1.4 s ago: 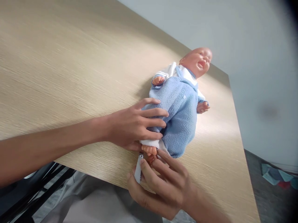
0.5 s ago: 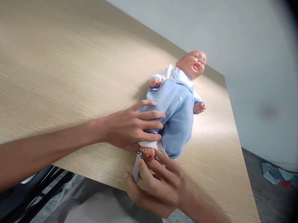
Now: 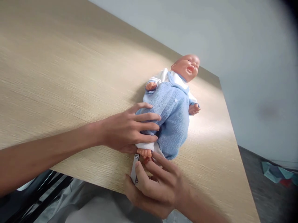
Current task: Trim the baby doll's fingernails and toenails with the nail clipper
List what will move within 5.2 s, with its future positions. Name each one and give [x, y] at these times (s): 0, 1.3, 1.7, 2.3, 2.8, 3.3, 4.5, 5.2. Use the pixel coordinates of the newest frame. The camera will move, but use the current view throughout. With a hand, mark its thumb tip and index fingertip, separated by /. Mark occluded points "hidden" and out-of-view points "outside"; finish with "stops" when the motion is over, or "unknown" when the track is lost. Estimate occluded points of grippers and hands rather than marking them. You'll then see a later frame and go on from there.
metal nail clipper: [135, 168] [191, 166] [210, 95] [183, 86] [172, 68] [190, 65] hidden hidden
left hand: [149, 150]/[154, 140] [148, 159]/[150, 145] [157, 141]/[158, 141] [157, 110]/[158, 113] [162, 88]/[168, 83] [167, 79]/[170, 73] [162, 85]/[167, 75] [163, 84]/[167, 74]
right hand: [137, 181]/[125, 179] [188, 178]/[193, 158] [200, 100]/[208, 90] [179, 87]/[182, 78] [167, 73]/[177, 61] [181, 69]/[193, 62] unknown

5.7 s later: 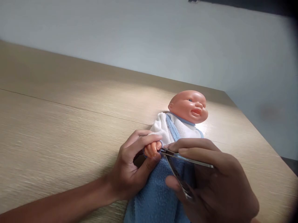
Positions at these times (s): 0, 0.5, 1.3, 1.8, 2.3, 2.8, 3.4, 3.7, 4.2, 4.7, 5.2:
metal nail clipper: [181, 164] [174, 167] [170, 173] [159, 179] [166, 179] [161, 178] [153, 178] [152, 174] [154, 177] [195, 161] [184, 144]
left hand: [159, 155]/[164, 138] [159, 155]/[164, 138] [158, 155]/[164, 138] [157, 155]/[164, 136] [158, 156]/[165, 137] [158, 155]/[165, 137] [158, 155]/[165, 137] [158, 154]/[164, 137] [157, 157]/[163, 136] [157, 153]/[161, 135] [153, 154]/[160, 133]
right hand: [166, 170]/[176, 158] [160, 176]/[170, 161] [165, 172]/[164, 172] [168, 178]/[154, 178] [158, 180]/[159, 175] unknown

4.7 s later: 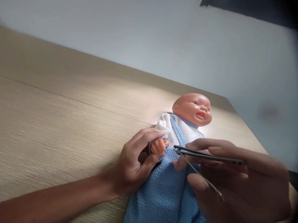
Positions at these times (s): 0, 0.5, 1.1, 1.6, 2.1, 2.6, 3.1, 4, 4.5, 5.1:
metal nail clipper: [204, 160] [192, 144] [179, 158] [169, 169] [165, 169] [162, 170] [167, 171] [163, 168] [162, 168] hidden
left hand: [162, 152]/[167, 135] [158, 153]/[166, 133] [158, 153]/[169, 134] [157, 152]/[169, 134] [156, 152]/[168, 134] [157, 151]/[168, 134] [158, 151]/[170, 133] [157, 150]/[168, 134] [155, 151]/[167, 134] [149, 151]/[161, 151]
right hand: [180, 171]/[195, 155] [183, 155]/[198, 138] unknown

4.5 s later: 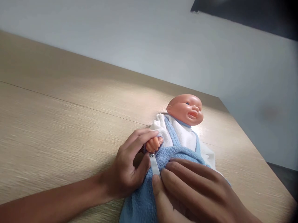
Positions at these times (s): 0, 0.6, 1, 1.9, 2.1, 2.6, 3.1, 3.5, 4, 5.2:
metal nail clipper: [155, 167] hidden outside outside outside outside outside outside outside outside
left hand: [149, 151]/[160, 134] [144, 151]/[156, 151] [137, 161]/[158, 150] [215, 196]/[228, 194] [218, 198]/[230, 193] [224, 201]/[225, 190] [222, 198]/[224, 191] [223, 199]/[223, 190] [219, 196]/[221, 190] [220, 197]/[220, 188]

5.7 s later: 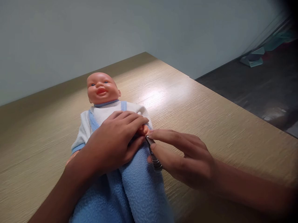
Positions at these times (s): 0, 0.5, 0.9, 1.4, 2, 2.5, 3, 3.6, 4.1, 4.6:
metal nail clipper: [154, 152] [157, 146] [151, 147] [151, 147] [153, 145] [152, 132] [149, 133] [146, 135] [142, 142] [140, 143]
left hand: [144, 134]/[148, 128] [146, 133]/[148, 128] [146, 129]/[148, 128] [145, 131]/[150, 125] [145, 128]/[147, 122] stops
right hand: [159, 152]/[152, 152] [156, 148]/[157, 142] [155, 149]/[151, 147] [155, 147]/[149, 146] [153, 149]/[147, 141] [149, 141]/[148, 123] [149, 139]/[143, 126] [147, 139]/[138, 131] [145, 143]/[134, 141] [144, 143]/[134, 141]

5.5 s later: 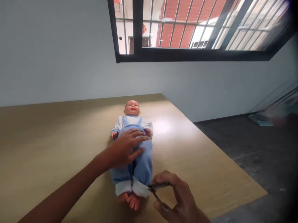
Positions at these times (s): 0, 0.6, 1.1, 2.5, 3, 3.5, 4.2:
metal nail clipper: [158, 191] [147, 217] outside outside outside outside outside
left hand: [143, 148]/[150, 139] [133, 197]/[133, 195] [132, 197]/[131, 199] [136, 195]/[138, 181] [136, 200]/[130, 193] [137, 200]/[130, 194] [135, 199]/[128, 195]
right hand: [154, 198]/[156, 180] outside/[145, 209] outside outside outside/[132, 220] outside/[134, 215] [137, 222]/[126, 222]

